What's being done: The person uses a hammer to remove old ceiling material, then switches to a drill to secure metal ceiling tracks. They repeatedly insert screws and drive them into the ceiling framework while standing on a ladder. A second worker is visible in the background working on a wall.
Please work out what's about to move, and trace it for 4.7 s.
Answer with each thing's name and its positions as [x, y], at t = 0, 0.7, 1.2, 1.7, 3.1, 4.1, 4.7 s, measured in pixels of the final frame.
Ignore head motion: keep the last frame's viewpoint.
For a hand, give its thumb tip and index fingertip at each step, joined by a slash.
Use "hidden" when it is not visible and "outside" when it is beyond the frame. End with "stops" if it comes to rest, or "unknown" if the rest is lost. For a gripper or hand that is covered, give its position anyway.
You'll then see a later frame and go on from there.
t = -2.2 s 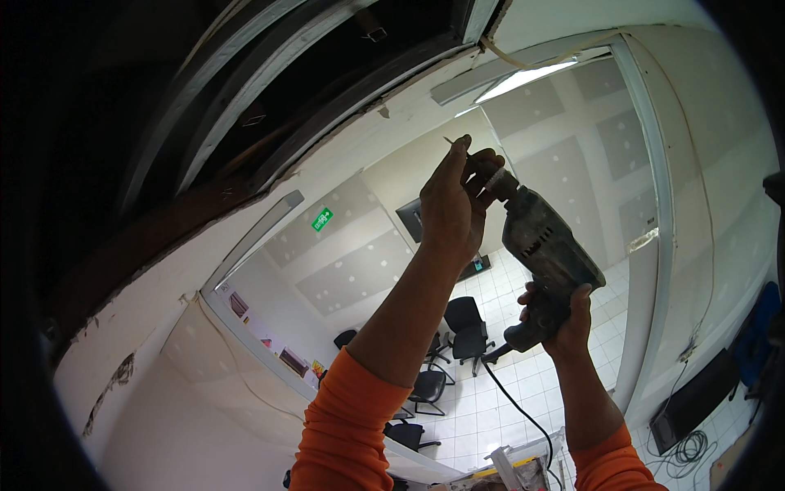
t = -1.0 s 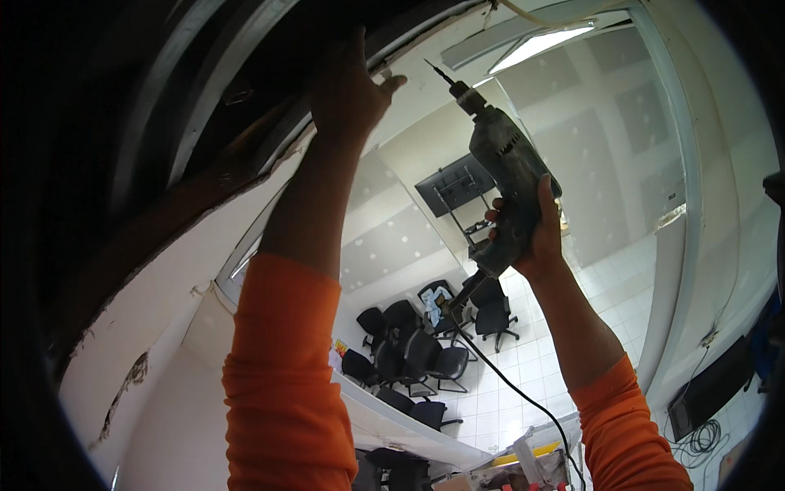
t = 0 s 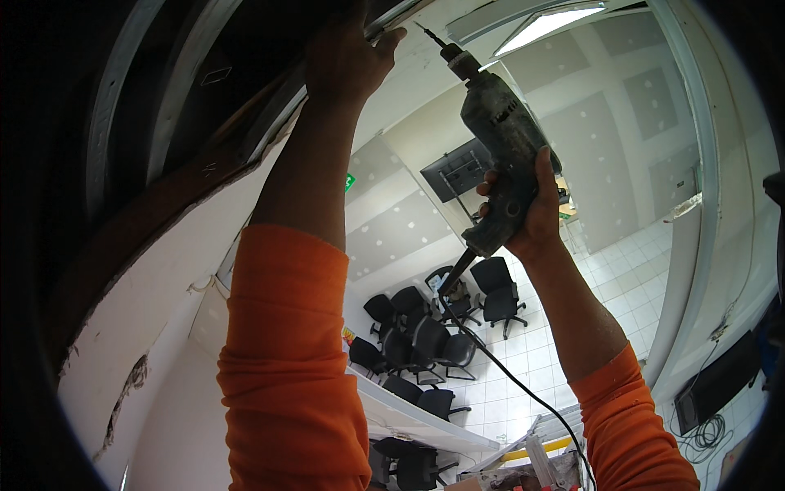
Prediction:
dark corded electric drill: [507, 133] [510, 129] [507, 129] [505, 127] [500, 119] stops
right hand: [549, 148]/[501, 155] [548, 145]/[502, 153] [543, 145]/[501, 156] [541, 143]/[499, 154] [530, 134]/[493, 145] [528, 133]/[494, 142] [523, 133]/[496, 141]

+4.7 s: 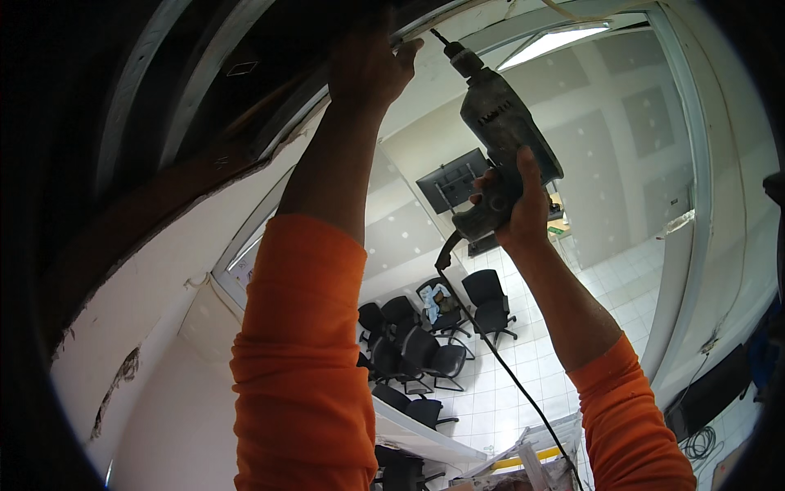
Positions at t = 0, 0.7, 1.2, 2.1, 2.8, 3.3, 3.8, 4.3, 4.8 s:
dark corded electric drill: [505, 129] [614, 249] [759, 323] hidden hidden hidden hidden [743, 202] [677, 287]
left hand: [416, 41]/[383, 7] [424, 57]/[384, 6] [424, 454]/[419, 431] outside outside outside [405, 440]/[415, 424] [521, 431]/[532, 422] [348, 239]/[364, 213]
right hand: [528, 148]/[500, 154] [648, 288]/[600, 280] unknown

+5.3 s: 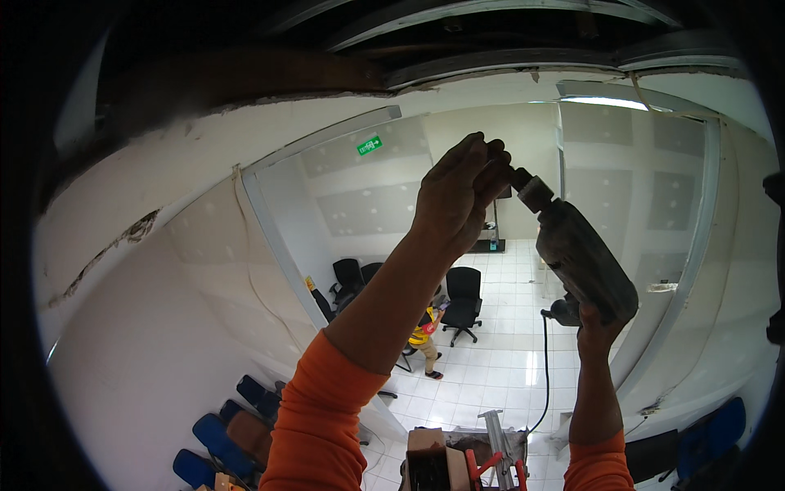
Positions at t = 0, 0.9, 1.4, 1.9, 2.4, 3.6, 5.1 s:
dark corded electric drill: [584, 260] [522, 182] [514, 179] [514, 176] [510, 171] stops
left hand: [478, 146]/[485, 135] [461, 92]/[445, 48] [466, 83]/[450, 54] [470, 85]/[450, 50] [471, 84]/[453, 55] [476, 84]/[458, 40] [473, 85]/[453, 52]
right hand: [581, 301]/[603, 269] [544, 203]/[513, 198] [536, 197]/[504, 195] [537, 196]/[504, 193] [532, 190]/[499, 189] [531, 187]/[499, 186] [532, 183]/[499, 181]

